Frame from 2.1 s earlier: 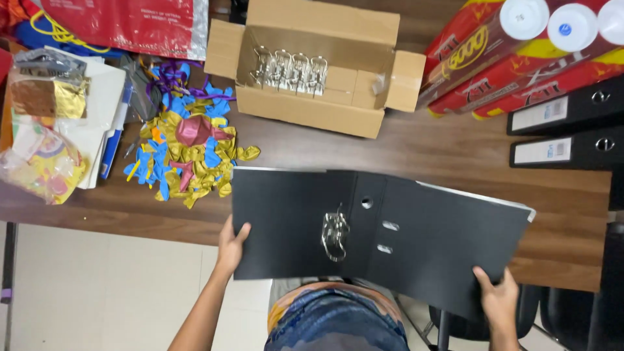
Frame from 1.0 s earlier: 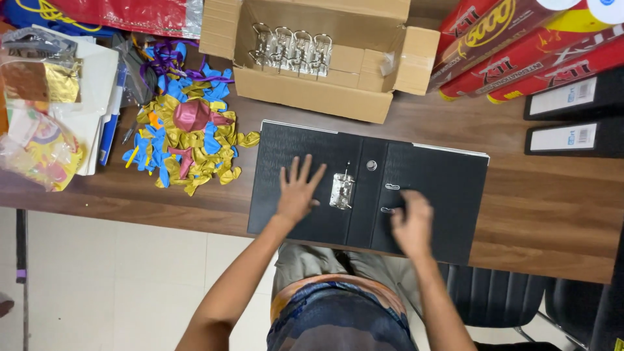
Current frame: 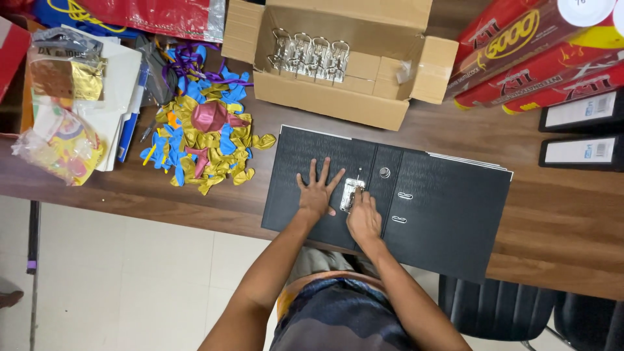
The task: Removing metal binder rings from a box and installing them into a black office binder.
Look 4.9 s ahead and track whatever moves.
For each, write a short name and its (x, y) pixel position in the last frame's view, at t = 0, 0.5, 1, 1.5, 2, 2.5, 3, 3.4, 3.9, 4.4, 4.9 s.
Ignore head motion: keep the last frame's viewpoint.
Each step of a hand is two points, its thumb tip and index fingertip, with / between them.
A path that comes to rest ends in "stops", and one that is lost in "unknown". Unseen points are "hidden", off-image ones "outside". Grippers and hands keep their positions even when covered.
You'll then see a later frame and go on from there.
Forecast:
black lever arch binder: (384, 200) (383, 198) (364, 198) (364, 198) (364, 198) (364, 198) (364, 198) (364, 198) (361, 190) (360, 191) (353, 187)
metal binder ring mechanism: (352, 195) (348, 213) (337, 241) (305, 164) (339, 67) (339, 66) (336, 64) (334, 62) (346, 51) stops
left hand: (333, 212)/(344, 165) (332, 213)/(343, 165) (340, 199)/(350, 183) (300, 139)/(326, 142) (297, 99)/(301, 83) (298, 99)/(303, 82) (298, 101)/(303, 84) (297, 103)/(303, 84) (249, 179)/(239, 160) (262, 184)/(251, 177) (254, 181)/(246, 174)
right hand: (356, 204)/(359, 185) (352, 225)/(354, 208) (355, 255)/(351, 257) (300, 155)/(294, 131) (357, 36)/(353, 25) (353, 55)/(346, 46) (337, 77)/(338, 35) (335, 72)/(337, 30) (456, 176)/(467, 171) (439, 215)/(474, 214) (435, 209)/(469, 205)

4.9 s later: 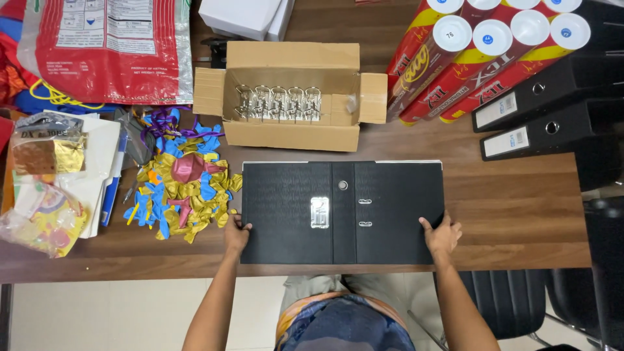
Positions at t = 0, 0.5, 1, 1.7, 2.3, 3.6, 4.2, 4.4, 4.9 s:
black lever arch binder: (343, 213) (343, 205) (348, 197) stops
black lever arch binder: (549, 132) (549, 132) (549, 132) (584, 148) (517, 227) (379, 201) (369, 183) stops
metal binder ring mechanism: hidden hidden hidden (556, 129) (558, 184) hidden hidden hidden hidden
left hand: (251, 224)/(242, 219) (298, 217)/(291, 195) (507, 169)/(526, 148) (558, 153)/(583, 142) (514, 239)/(539, 198) (390, 249)/(388, 213) (388, 237)/(375, 199) (389, 236)/(376, 197) (386, 233)/(375, 192)
right hand: (420, 218)/(448, 209) (424, 234)/(448, 225) (566, 209)/(592, 197) outside (542, 279)/(542, 234) (393, 213)/(393, 213) (383, 193)/(381, 196) (381, 193)/(382, 199) (381, 197)/(382, 185)

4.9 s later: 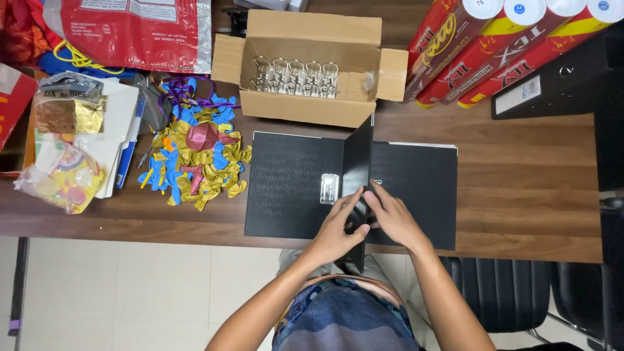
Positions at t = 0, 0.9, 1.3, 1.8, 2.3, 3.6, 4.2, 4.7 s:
black lever arch binder: (359, 178) (360, 179) (351, 192) stops
left hand: (367, 228)/(361, 186) (367, 226)/(360, 186) (278, 216)/(275, 197) (259, 209)/(247, 189) (258, 210)/(251, 193) (308, 219)/(316, 173) stops
right hand: (367, 192)/(371, 180) (369, 204)/(375, 176) (436, 206)/(432, 197) (442, 211)/(464, 196) (432, 216)/(452, 197) (326, 202)/(331, 187) (329, 203)/(332, 187) (327, 207)/(332, 190)

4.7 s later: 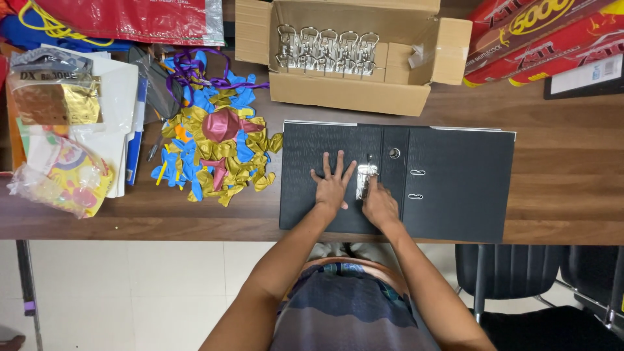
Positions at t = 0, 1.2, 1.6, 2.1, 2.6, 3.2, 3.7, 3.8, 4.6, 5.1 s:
metal binder ring mechanism: (367, 181) (363, 245) (377, 205) (398, 115) (384, 54) (375, 59) (387, 49) stops
left hand: (346, 208)/(355, 161) (343, 209)/(354, 161) (385, 178)/(399, 185) (374, 104)/(388, 104) (350, 103)/(355, 91) (349, 109)/(353, 93) (336, 119)/(348, 97) (317, 131)/(324, 109) (292, 185)/(273, 167) (292, 183)/(275, 166)
right hand: (369, 200)/(373, 180) (379, 248)/(375, 234) (410, 212)/(405, 212) (429, 89)/(425, 83) (404, 40)/(392, 32) (393, 47)/(385, 45) (403, 38)/(401, 23) (427, 58)/(429, 40) (456, 195)/(483, 179) (466, 202)/(488, 183)

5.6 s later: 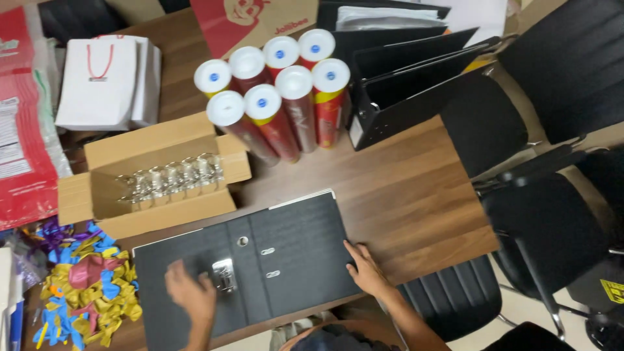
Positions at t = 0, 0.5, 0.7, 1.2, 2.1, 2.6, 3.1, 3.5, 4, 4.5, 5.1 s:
black lever arch binder: (414, 102) (414, 102) (415, 108) (405, 236) (412, 246) (325, 255) (276, 271) (271, 264) (268, 258) (264, 265) (263, 267)
left hand: (207, 277)/(183, 261) (404, 140)/(411, 109) (402, 129)/(416, 97) (381, 203)/(398, 199) (389, 312)/(398, 266) (303, 343)/(301, 299) (229, 297)/(223, 264) (230, 292)/(222, 260) (230, 321)/(215, 278) (224, 330)/(216, 290) (220, 328)/(214, 290)
right hand: (350, 267)/(347, 242) (400, 229)/(399, 208) (406, 218)/(405, 197) (471, 230)/(485, 208) (391, 307)/(409, 273) (315, 308)/(319, 274) (219, 273)/(224, 243) (210, 267)/(213, 236) (214, 256)/(225, 232) (227, 294)/(234, 267) (224, 312)/(230, 276)

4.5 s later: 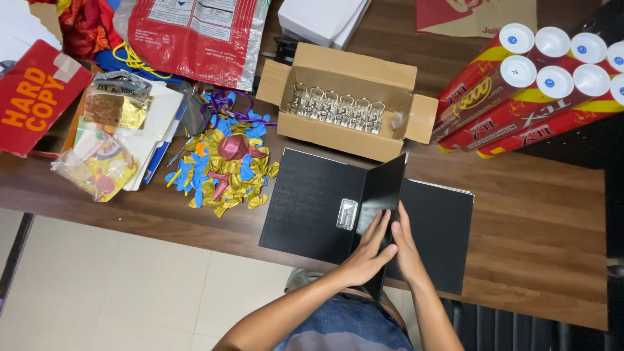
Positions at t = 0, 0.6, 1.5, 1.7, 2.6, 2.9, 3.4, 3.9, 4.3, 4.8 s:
left hand: (396, 248)/(386, 211) (388, 244)/(385, 211) (381, 239)/(379, 206) (379, 235)/(378, 204) (276, 208)/(276, 184) (275, 211)/(275, 187) (284, 203)/(277, 186) (292, 206)/(289, 180) (334, 233)/(348, 191) (333, 234)/(345, 191)
right hand: (398, 220)/(397, 200) (392, 233)/(398, 206) (384, 252)/(395, 212) (378, 258)/(391, 221) (461, 263)/(485, 248) (453, 262)/(471, 245) (450, 257)/(465, 241) (451, 253)/(468, 237) (355, 229)/(363, 205) (354, 221)/(359, 204)

